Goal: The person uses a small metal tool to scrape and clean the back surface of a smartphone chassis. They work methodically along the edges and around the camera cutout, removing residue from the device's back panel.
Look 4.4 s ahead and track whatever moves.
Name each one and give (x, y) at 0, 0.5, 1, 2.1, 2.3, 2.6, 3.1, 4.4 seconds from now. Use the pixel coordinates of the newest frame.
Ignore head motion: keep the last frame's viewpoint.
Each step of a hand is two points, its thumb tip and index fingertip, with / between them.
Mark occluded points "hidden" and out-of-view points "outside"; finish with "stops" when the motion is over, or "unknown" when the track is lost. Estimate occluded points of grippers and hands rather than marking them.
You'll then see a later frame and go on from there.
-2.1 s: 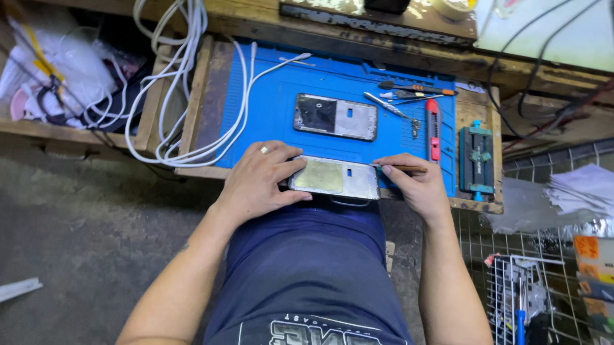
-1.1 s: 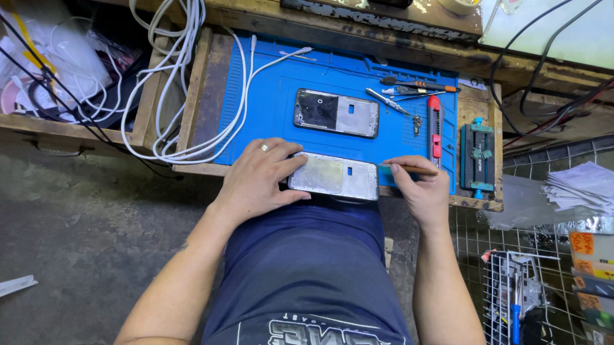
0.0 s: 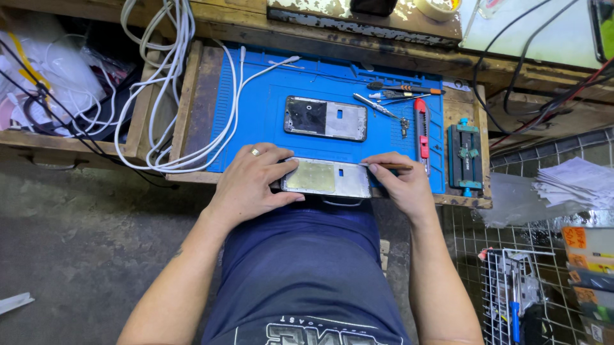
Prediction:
silver smartphone chassis with black rim: (326, 178) (326, 177) (324, 178) (319, 180) stops
small brown-handled metal scraper: (387, 166) (387, 165) (389, 166) (374, 164) (367, 165) (356, 170) (350, 172) (382, 170)
left hand: (300, 200)/(294, 164) (300, 198)/(295, 162) (298, 199)/(291, 162) (292, 201)/(289, 163) (292, 201)/(290, 163) (292, 202)/(289, 157) (289, 203)/(287, 148) (291, 201)/(289, 152)
right hand: (372, 167)/(367, 162) (374, 166)/(369, 160) (371, 167)/(365, 161) (359, 167)/(355, 160) (352, 168)/(348, 162) (341, 173)/(337, 167) (334, 174)/(329, 167) (369, 172)/(364, 164)

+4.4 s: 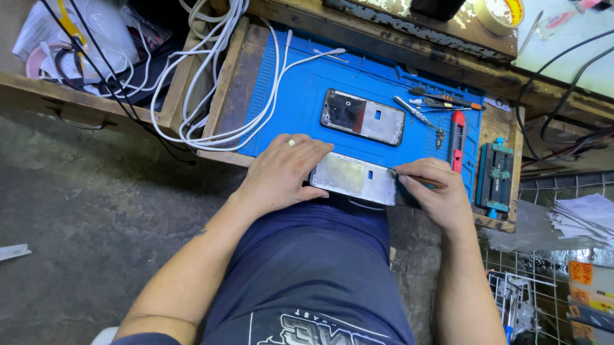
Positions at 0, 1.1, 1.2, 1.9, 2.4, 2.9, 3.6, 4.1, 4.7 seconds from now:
silver smartphone chassis with black rim: (353, 178) (354, 174) (355, 175) (353, 166) (369, 180) (344, 179) (342, 186) stops
small brown-handled metal scraper: (417, 178) (423, 223) (424, 219) (395, 198) (395, 194) (379, 193) (408, 225) (407, 220) (390, 209)
left hand: (323, 196)/(330, 146) (320, 194)/(334, 144) (320, 194)/(333, 144) (328, 195)/(332, 147) (341, 224)/(368, 210) (336, 221)/(352, 203) (350, 227)/(360, 196) stops
right hand: (404, 178)/(400, 169) (406, 212)/(407, 205) (409, 210)/(411, 202) (384, 193)/(384, 180) (382, 183)/(380, 170) (365, 184)/(363, 171) (394, 220)/(396, 207) (390, 213)/(392, 203) (378, 205)/(377, 196)

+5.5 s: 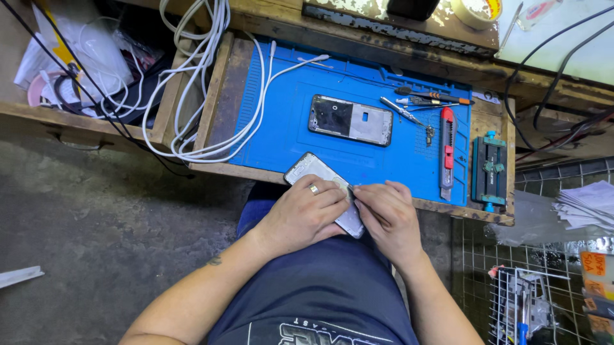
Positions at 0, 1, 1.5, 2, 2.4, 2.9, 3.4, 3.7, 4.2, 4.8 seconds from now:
small brown-handled metal scraper: (371, 207) (346, 175) (359, 155) (391, 202) (391, 206) (366, 189) (390, 212) (403, 226) (395, 216) (348, 177)
right hand: (359, 204)/(356, 193) (335, 174)/(331, 166) (341, 154)/(338, 149) (374, 197)/(376, 191) (375, 203)/(377, 197) (353, 186)/(353, 181) (376, 211)/(378, 203) (391, 223)/(393, 214) (380, 214)/(381, 208) (333, 175)/(334, 171)

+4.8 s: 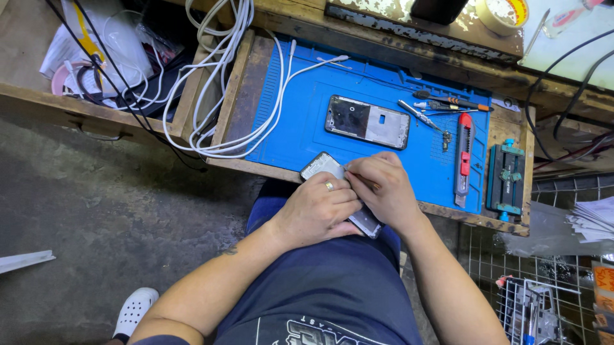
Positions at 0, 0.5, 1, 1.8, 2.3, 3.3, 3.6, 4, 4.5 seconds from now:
small brown-handled metal scraper: (364, 180) (380, 187) (394, 212) (383, 204) (385, 205) (384, 204) (382, 202) (380, 200) (384, 202)
right hand: (348, 177)/(350, 173) (363, 178)/(363, 171) (382, 208)/(382, 200) (372, 198)/(372, 190) stops

